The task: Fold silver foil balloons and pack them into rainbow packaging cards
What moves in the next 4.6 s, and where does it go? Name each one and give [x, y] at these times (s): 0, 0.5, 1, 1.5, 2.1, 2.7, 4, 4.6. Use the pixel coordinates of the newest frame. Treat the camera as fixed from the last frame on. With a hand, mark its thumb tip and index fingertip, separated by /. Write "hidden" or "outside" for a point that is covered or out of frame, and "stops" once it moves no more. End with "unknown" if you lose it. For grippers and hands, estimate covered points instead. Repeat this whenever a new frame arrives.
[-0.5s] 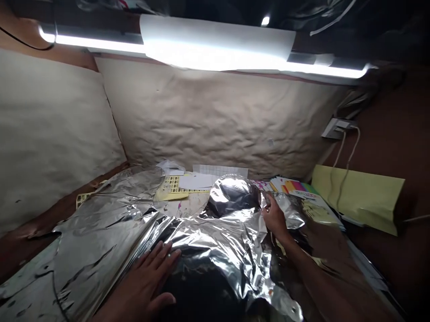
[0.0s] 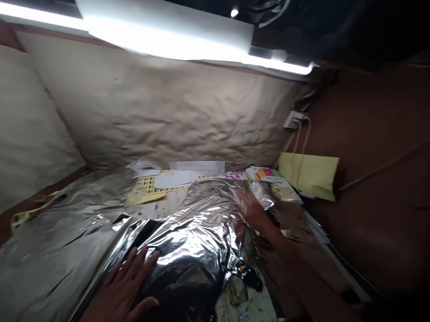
silver foil balloon: [191, 237] [207, 219] [218, 207] stops
silver foil balloon: [289, 228] [289, 228] [311, 250] [302, 232] [315, 231] [390, 250] [357, 251] [360, 255]
left hand: [151, 296]/[158, 258] [245, 281]/[258, 260] [258, 186]/[257, 182] [250, 173]/[249, 171] [302, 233]/[301, 232] [358, 263]/[335, 267] [307, 241]/[285, 240] [308, 240]/[282, 233]
right hand: [239, 205]/[236, 195] outside outside [383, 303]/[379, 299] [371, 284]/[369, 302] [350, 268]/[329, 258] [342, 264]/[338, 272] [317, 250]/[313, 254]

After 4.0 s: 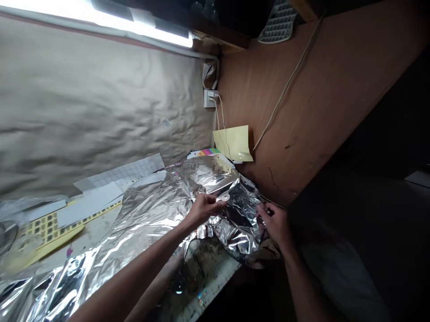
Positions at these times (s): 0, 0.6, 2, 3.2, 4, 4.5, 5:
silver foil balloon: [144, 224] [144, 224] [117, 271] [119, 253] [135, 270] [147, 283] [146, 288]
silver foil balloon: [232, 206] [230, 209] [218, 201] stops
left hand: [229, 204]/[218, 211] [228, 204]/[213, 207] outside [47, 298]/[73, 281] [101, 319]/[93, 272] outside outside
right hand: [257, 206]/[257, 212] [240, 205]/[240, 209] [132, 258]/[130, 235] [118, 240]/[126, 242] unknown

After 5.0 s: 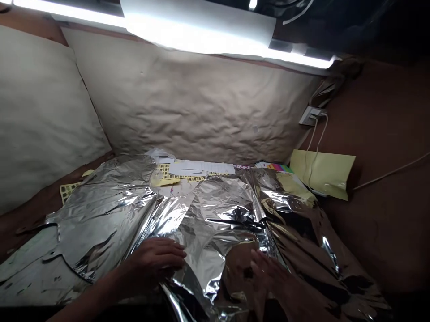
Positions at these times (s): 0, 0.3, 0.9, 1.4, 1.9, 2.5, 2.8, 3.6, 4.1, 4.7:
silver foil balloon: [218, 241] [216, 245] [223, 203] [229, 207] [222, 209] [226, 212] [228, 214] [225, 205] [211, 201] [231, 217]
left hand: [179, 272]/[190, 267] [173, 290]/[198, 280] [202, 198]/[200, 202] [211, 215]/[212, 196] [211, 186]/[206, 181] [221, 184]/[218, 183] [220, 185]/[218, 183] [212, 177]/[214, 169] [208, 195]/[210, 195] [184, 183]/[188, 180]
right hand: [260, 306]/[249, 266] [252, 295]/[238, 273] [245, 202]/[254, 213] [247, 204]/[248, 189] [227, 215]/[226, 200] [230, 212]/[229, 198] [244, 189]/[249, 180] [235, 174]/[235, 172] [222, 201]/[215, 189] [252, 218]/[245, 212]

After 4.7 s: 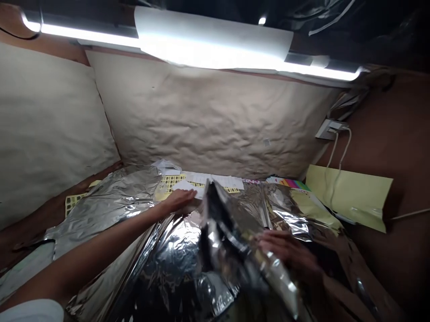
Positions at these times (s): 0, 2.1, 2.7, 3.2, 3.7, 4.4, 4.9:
silver foil balloon: [242, 250] [222, 258] [221, 238] [233, 238] [227, 236] [212, 278] [212, 301]
left hand: [189, 198]/[194, 195] [189, 293]/[208, 267] [197, 218]/[187, 225] [220, 237]/[222, 215] [220, 237]/[222, 217] [214, 266]/[224, 242] [188, 310]/[201, 315]
right hand: [269, 255]/[260, 245] [257, 277]/[251, 250] [250, 243]/[254, 246] [249, 240]/[256, 250] [240, 250]/[239, 227] outside/[223, 290] outside

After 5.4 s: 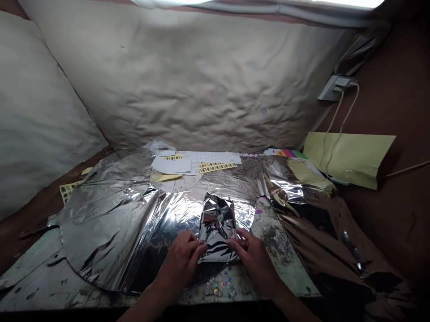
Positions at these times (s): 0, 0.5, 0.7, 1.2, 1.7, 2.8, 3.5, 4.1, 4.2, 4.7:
silver foil balloon: [218, 230] [220, 233] [226, 251] [228, 258] [228, 243] [224, 234] [228, 232] [222, 230] stops
left hand: [204, 243]/[202, 255] [207, 240]/[213, 221] [212, 265]/[222, 239] [201, 249]/[219, 226] [210, 243]/[219, 244] [211, 253]/[211, 215] [229, 248]/[223, 217] [220, 245]/[221, 215] [222, 245]/[220, 216] [229, 247]/[221, 217]
right hand: [230, 240]/[229, 232] [235, 244]/[235, 218] [241, 281]/[240, 240] [244, 281]/[229, 256] [238, 249]/[230, 242] [234, 226]/[241, 242] [241, 220]/[243, 211] [220, 239]/[219, 214] [220, 239]/[219, 214] [225, 230]/[224, 210]

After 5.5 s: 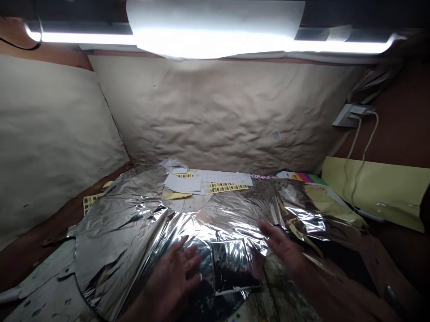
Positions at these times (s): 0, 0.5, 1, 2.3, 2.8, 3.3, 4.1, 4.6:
silver foil balloon: [232, 266] [231, 252] [248, 229] [246, 243] [238, 236] [238, 244] [238, 267] [238, 267]
rainbow packaging card: [301, 178] [301, 178] [301, 178] [301, 178] [301, 178] [316, 159] [233, 212] [205, 190]
left hand: [178, 238]/[189, 234] [232, 240]/[220, 218] [236, 219]/[222, 193] [233, 245]/[236, 228] [232, 242]/[234, 224] unknown
right hand: [268, 238]/[260, 222] [236, 270]/[237, 240] [256, 227]/[246, 224] [276, 209]/[279, 192] unknown

